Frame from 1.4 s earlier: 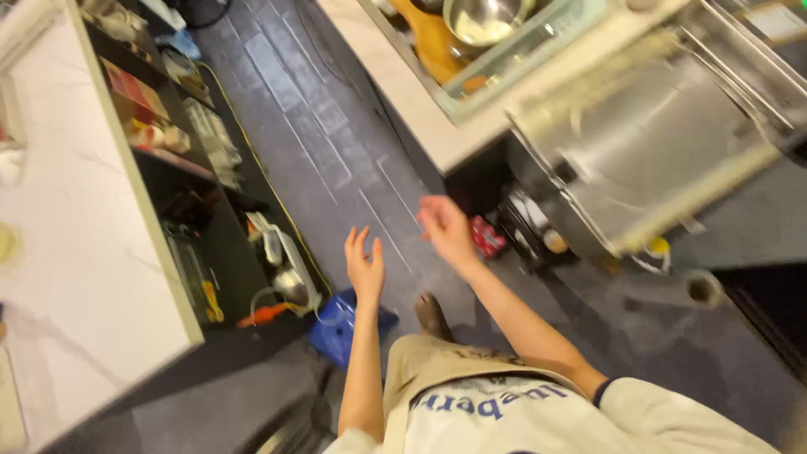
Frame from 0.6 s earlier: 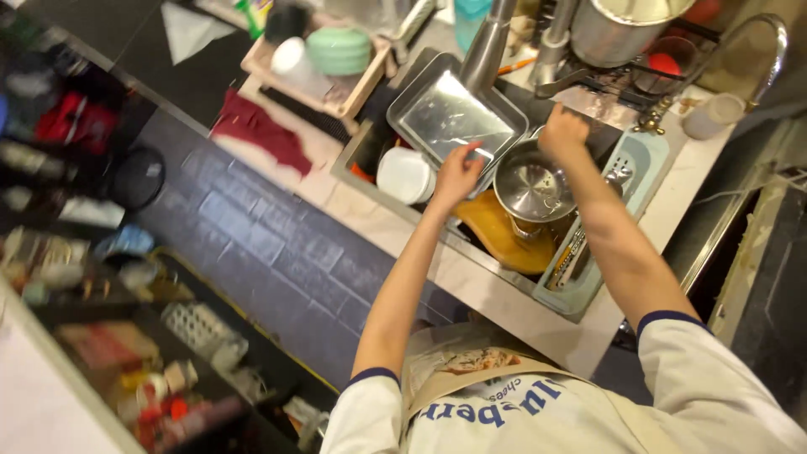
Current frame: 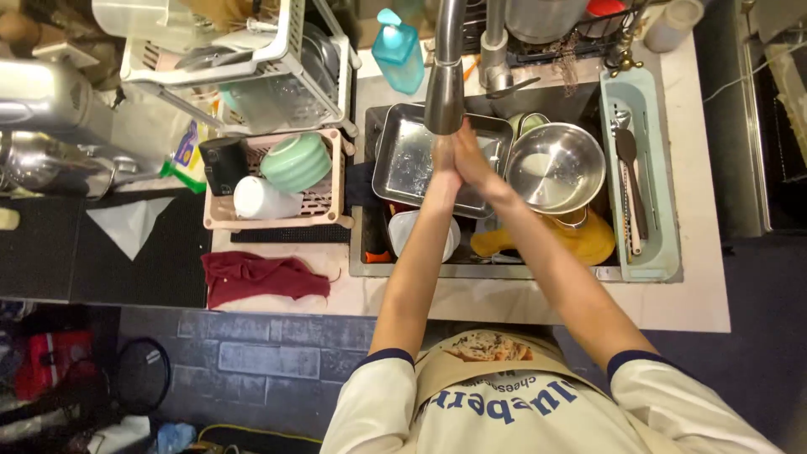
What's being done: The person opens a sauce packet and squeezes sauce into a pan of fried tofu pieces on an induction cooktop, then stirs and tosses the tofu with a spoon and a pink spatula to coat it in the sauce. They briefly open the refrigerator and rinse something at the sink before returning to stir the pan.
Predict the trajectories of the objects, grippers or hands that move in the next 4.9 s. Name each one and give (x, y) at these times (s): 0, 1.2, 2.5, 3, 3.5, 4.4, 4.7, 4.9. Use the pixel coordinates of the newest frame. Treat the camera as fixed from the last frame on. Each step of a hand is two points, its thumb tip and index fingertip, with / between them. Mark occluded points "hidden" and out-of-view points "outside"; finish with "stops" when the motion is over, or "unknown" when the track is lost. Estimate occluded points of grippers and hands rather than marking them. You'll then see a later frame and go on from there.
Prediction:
left hand: (453, 123)/(465, 119) (462, 142)/(470, 141) outside outside unknown
right hand: (455, 132)/(451, 118) (505, 72)/(535, 57) outside outside unknown

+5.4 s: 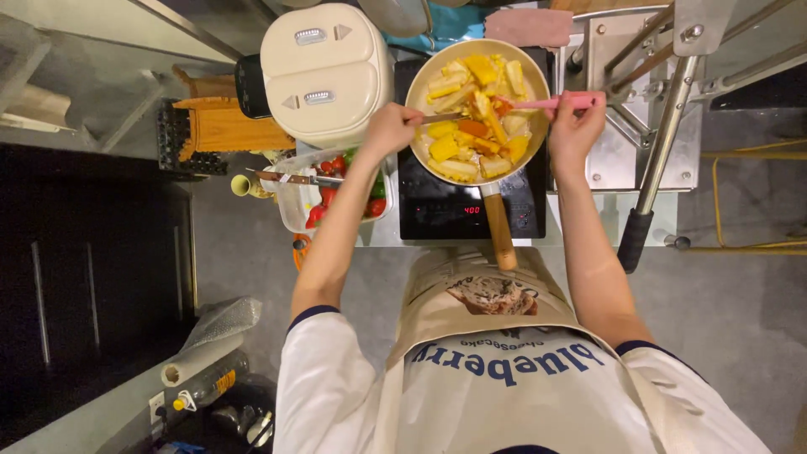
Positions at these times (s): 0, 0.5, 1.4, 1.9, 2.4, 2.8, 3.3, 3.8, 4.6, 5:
dark brown spoon: (441, 119) (402, 131) (457, 126) (424, 142) (420, 132) (423, 135) (426, 139) (417, 139) (420, 92) (417, 92)
pink spatula: (545, 103) (565, 107) (558, 112) (556, 119) (536, 111) (554, 120) (528, 122) (541, 134) (555, 85) (545, 86)
left hand: (413, 120)/(418, 115) (382, 136)/(381, 134) (425, 144)/(430, 135) (402, 152)/(401, 155) (397, 141)/(398, 141) (412, 143)/(406, 135) (411, 149)/(412, 148) (399, 137)/(396, 136) (401, 105)/(407, 102) (390, 94)/(395, 93)
right hand: (569, 90)/(578, 93) (586, 95)/(593, 102) (588, 102)/(595, 106) (579, 100)/(586, 108) (565, 101)/(573, 105) (576, 100)/(585, 105) (555, 118)/(562, 120) (569, 116)/(578, 122) (569, 75)/(575, 80) (564, 69)/(572, 76)

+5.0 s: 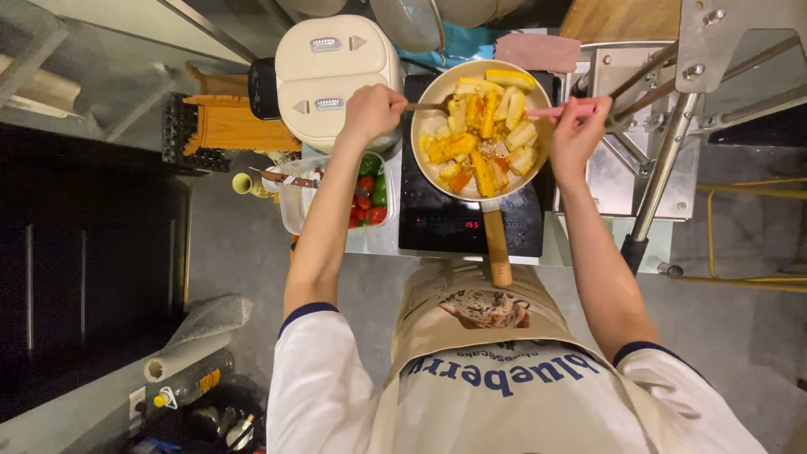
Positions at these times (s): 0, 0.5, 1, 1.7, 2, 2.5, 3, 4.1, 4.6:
dark brown spoon: (427, 107) (422, 107) (449, 124) (420, 147) (437, 137) (466, 151) (464, 169) (434, 150) (421, 143)
pink spatula: (552, 111) (553, 115) (534, 108) (558, 125) (534, 116) (550, 117) (570, 129) (534, 154) (554, 148)
left hand: (401, 107)/(406, 106) (399, 112)/(399, 116) (430, 119)/(431, 120) (407, 142)/(406, 141) (421, 140)/(420, 140) (440, 137)/(437, 137) (420, 183)/(438, 167) (409, 154)/(411, 149) (407, 137)/(402, 130)
right hand: (572, 96)/(579, 103) (567, 113)/(571, 116) (552, 94)/(558, 101) (578, 105)/(586, 114) (554, 104)/(560, 110) (573, 103)/(581, 108) (596, 119)/(603, 126) (559, 143)/(564, 148) (566, 135)/(574, 142)

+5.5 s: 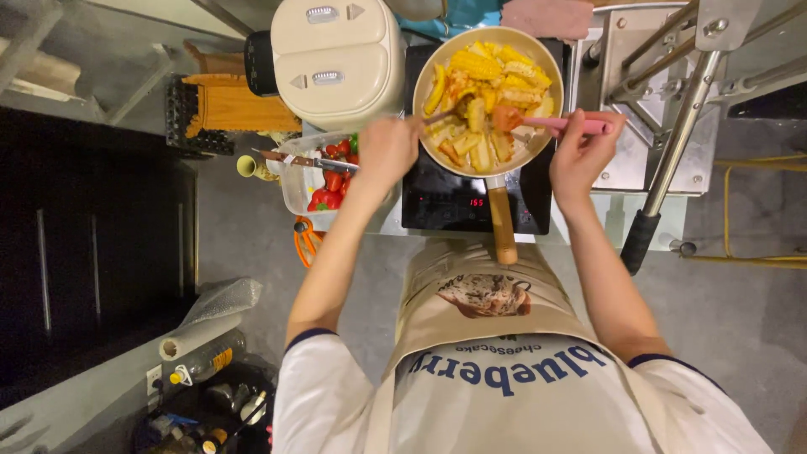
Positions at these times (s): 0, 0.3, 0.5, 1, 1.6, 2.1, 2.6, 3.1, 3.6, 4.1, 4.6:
dark brown spoon: (443, 115) (436, 141) (445, 145) (433, 101) (428, 105) (425, 105) (445, 133) (425, 136) (453, 133) (428, 75) (434, 101)
pink spatula: (549, 122) (550, 131) (549, 134) (575, 110) (555, 109) (556, 103) (551, 125) (562, 121) (549, 121) (561, 77) (546, 87)
left hand: (419, 130)/(419, 130) (421, 133)/(412, 125) (430, 142)/(427, 144) (405, 121)/(410, 114) (402, 105)/(403, 103) (407, 104)/(400, 104) (425, 141)/(425, 141) (411, 126)/(404, 120) (436, 146)/(436, 142) (408, 88)/(405, 91) (415, 106)/(416, 105)
right hand: (577, 113)/(582, 120) (573, 110)/(580, 117) (576, 120)/(583, 126) (600, 105)/(607, 110) (580, 97)/(585, 103) (569, 98)/(573, 102) (583, 112)/(588, 117) (579, 105)/(587, 112) (580, 118)/(589, 123) (579, 65)/(583, 75) (575, 76)/(583, 81)

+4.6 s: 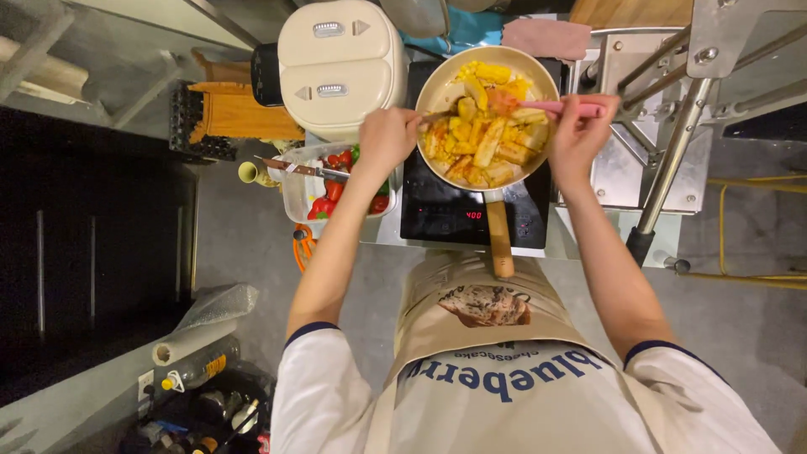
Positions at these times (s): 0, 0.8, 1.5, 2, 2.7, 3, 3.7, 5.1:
dark brown spoon: (436, 116) (439, 140) (446, 157) (432, 116) (443, 126) (427, 116) (453, 102) (421, 97)
pink spatula: (545, 106) (541, 126) (567, 139) (571, 120) (548, 112) (577, 94) (544, 101) (564, 93)
left hand: (418, 120)/(419, 119) (423, 144)/(423, 143) (430, 158)/(428, 157) (412, 128)/(410, 130) (428, 128)/(428, 126) (403, 118)/(405, 118) (431, 105)/(431, 103) (404, 98)/(402, 100)
right hand: (574, 96)/(581, 101) (562, 116)/(569, 121) (589, 121)/(596, 129) (594, 109)/(600, 118) (573, 97)/(578, 103) (605, 83)/(612, 90) (569, 85)/(577, 90) (578, 81)/(582, 89)

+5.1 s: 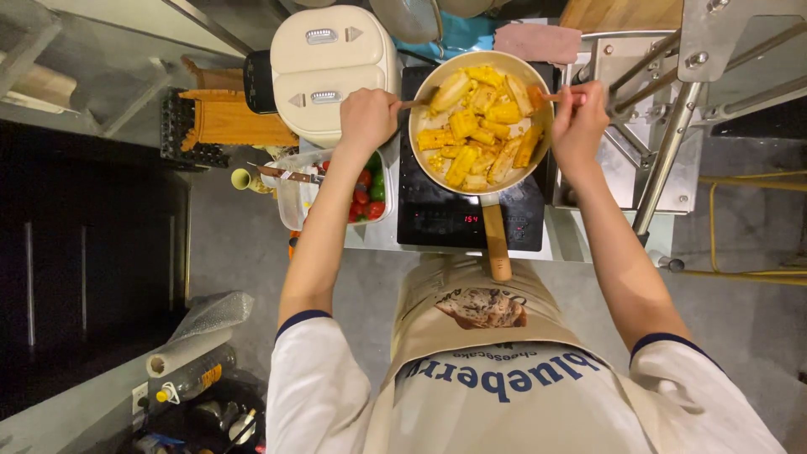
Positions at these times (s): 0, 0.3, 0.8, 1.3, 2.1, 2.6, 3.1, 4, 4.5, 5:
dark brown spoon: (415, 102) (447, 120) (430, 124) (411, 128) (440, 137) (441, 149) (442, 162) (421, 145) (431, 140) (444, 158)
pink spatula: (557, 97) (541, 95) (551, 116) (553, 130) (531, 134) (554, 125) (555, 131) (555, 136) (529, 139) (540, 143)
left hand: (398, 104)/(396, 106) (427, 119)/(429, 117) (412, 113)/(408, 105) (390, 118)/(383, 114) (422, 143)/(422, 142) (415, 118)/(411, 106) (426, 172)/(426, 174) (400, 141)/(393, 139) (409, 153)/(408, 153) (429, 165)/(427, 167)
right hand: (571, 85)/(575, 93) (560, 79)/(567, 88) (564, 83)/(575, 91) (586, 115)/(593, 123) (548, 124)/(554, 131) (567, 113)/(573, 118) (581, 113)/(588, 121) (582, 110)/(590, 117) (560, 124)/(567, 129) (563, 125)/(569, 132)

